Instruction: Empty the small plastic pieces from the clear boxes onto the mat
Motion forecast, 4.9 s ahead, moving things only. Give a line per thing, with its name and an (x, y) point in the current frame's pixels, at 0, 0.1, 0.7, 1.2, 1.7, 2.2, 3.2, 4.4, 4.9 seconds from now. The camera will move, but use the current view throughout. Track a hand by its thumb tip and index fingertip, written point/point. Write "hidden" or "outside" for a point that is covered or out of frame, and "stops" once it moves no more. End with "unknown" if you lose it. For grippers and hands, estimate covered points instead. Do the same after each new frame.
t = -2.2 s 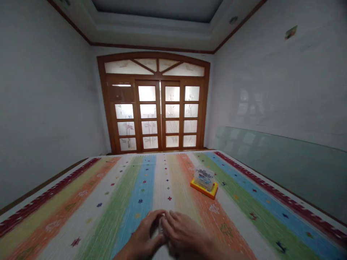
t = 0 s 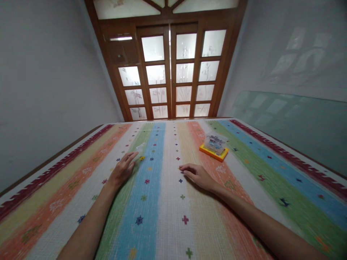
clear plastic box: (138, 151) (135, 151) (110, 158) (101, 163) (98, 167) stops
clear plastic box: (216, 140) (216, 140) (216, 140) (216, 140) (216, 140) (216, 140) (214, 137) (167, 176) (162, 172)
dark red plastic pieces: (215, 139) (215, 139) (215, 139) (215, 139) (215, 139) (215, 139) (214, 137) (169, 175) hidden
left hand: (134, 162)/(139, 154) (133, 160)/(134, 153) (116, 164)/(103, 155) (109, 163)/(95, 160) (145, 160)/(147, 152) (139, 164)/(145, 165) (122, 162)/(126, 157) (144, 167)/(145, 153) (166, 182)/(164, 164)
right hand: (183, 172)/(180, 172) (183, 172)/(180, 172) (183, 172)/(180, 174) (183, 172)/(181, 175) (183, 173)/(181, 175) (183, 172)/(181, 174) (210, 139)/(210, 132) (169, 181)/(164, 171) (166, 179)/(159, 173)

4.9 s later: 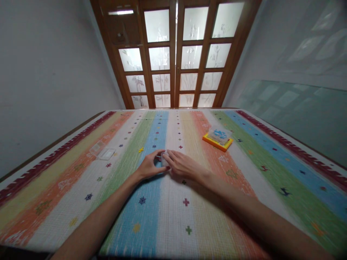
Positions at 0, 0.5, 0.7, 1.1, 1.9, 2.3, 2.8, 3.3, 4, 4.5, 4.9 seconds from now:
clear plastic box: (165, 159) (166, 161) (166, 160) (173, 158) (142, 140) (129, 139) (139, 141) (143, 143) (123, 139) (115, 140) (114, 141)
dark red plastic pieces: hidden hidden hidden (175, 160) (145, 140) (134, 141) (137, 143) (144, 149) stops
left hand: (168, 168)/(166, 151) (161, 168)/(168, 153) (163, 168)/(169, 153) (168, 163)/(165, 145) (141, 146)/(135, 133) (130, 146)/(126, 134) (132, 150)/(135, 140) (134, 151)/(138, 143) (128, 144)/(124, 144) (121, 147)/(120, 149) (117, 149)/(115, 150)
right hand: (169, 166)/(161, 159) (167, 168)/(159, 163) (167, 167)/(160, 161) (174, 153)/(169, 145) (177, 147)/(178, 150) (177, 150)/(177, 153) (178, 152)/(178, 156) stops

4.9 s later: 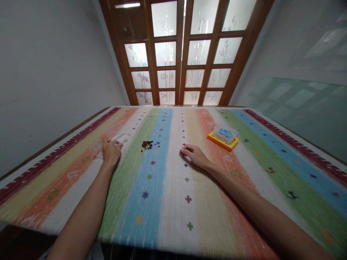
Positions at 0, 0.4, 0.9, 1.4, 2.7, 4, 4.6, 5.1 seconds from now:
clear plastic box: (226, 134) (226, 134) (226, 134) (220, 129) (175, 158) (173, 155) (167, 151) (141, 133)
blue plastic pieces: (226, 134) (226, 134) (226, 134) hidden (177, 158) (173, 157) (167, 153) (142, 139)
left hand: (121, 144)/(119, 145) (131, 138)/(127, 134) (160, 146)/(159, 143) (158, 146)/(158, 145) (147, 147)/(150, 137) (171, 163)/(171, 147) (162, 157)/(163, 138) (139, 143)/(136, 128)
right hand: (181, 150)/(182, 155) (181, 151)/(182, 156) (180, 150)/(180, 154) (210, 130)/(212, 123) (176, 166)/(170, 156) (175, 155)/(172, 148) (184, 136)/(180, 141) (183, 139)/(179, 150)

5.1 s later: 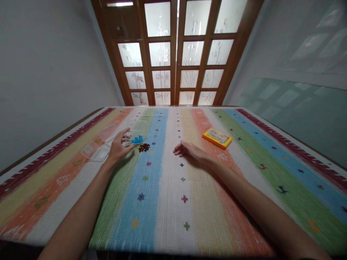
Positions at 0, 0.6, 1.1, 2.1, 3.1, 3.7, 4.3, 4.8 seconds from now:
clear plastic box: (136, 134) (143, 139) (143, 138) (132, 129) (125, 132) (127, 132) stops
clear plastic box: (219, 136) (219, 136) (219, 136) (219, 136) (219, 136) (215, 134) (213, 131) (173, 161)
blue plastic pieces: (138, 140) (142, 144) stops
cream plastic pieces: (219, 136) (219, 136) (219, 136) (219, 136) (219, 136) (216, 134) (213, 132) (174, 160)
left hand: (134, 144)/(130, 129) (134, 147)/(142, 143) (132, 146)/(140, 142) (137, 134)/(135, 136) (127, 138)/(127, 137) (102, 161)/(101, 156) (117, 144)/(116, 142) (131, 137)/(132, 139)
right hand: (179, 139)/(175, 150) (179, 141)/(175, 152) (178, 142)/(175, 152) (177, 143)/(175, 153) (176, 146)/(175, 155) (207, 138)/(208, 129) (207, 135)/(206, 126) (176, 170)/(168, 151)

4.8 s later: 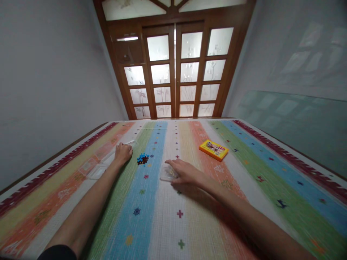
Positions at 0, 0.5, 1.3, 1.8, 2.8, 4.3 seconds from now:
clear plastic box: (169, 173) (168, 174) (163, 172) (163, 173) (139, 151) (141, 151)
cream plastic pieces: (170, 173) (169, 175) (166, 175) (165, 175) (138, 155) (140, 159)
left hand: (131, 150)/(132, 152) (130, 151)/(131, 152) (165, 180)/(169, 167) (166, 182)/(166, 163) (139, 158)/(133, 142) (135, 161)/(138, 153)
right hand: (173, 183)/(165, 164) (171, 181)/(166, 172) (167, 179)/(165, 171) (167, 178)/(166, 171) (175, 155)/(172, 161) (175, 157)/(173, 163)

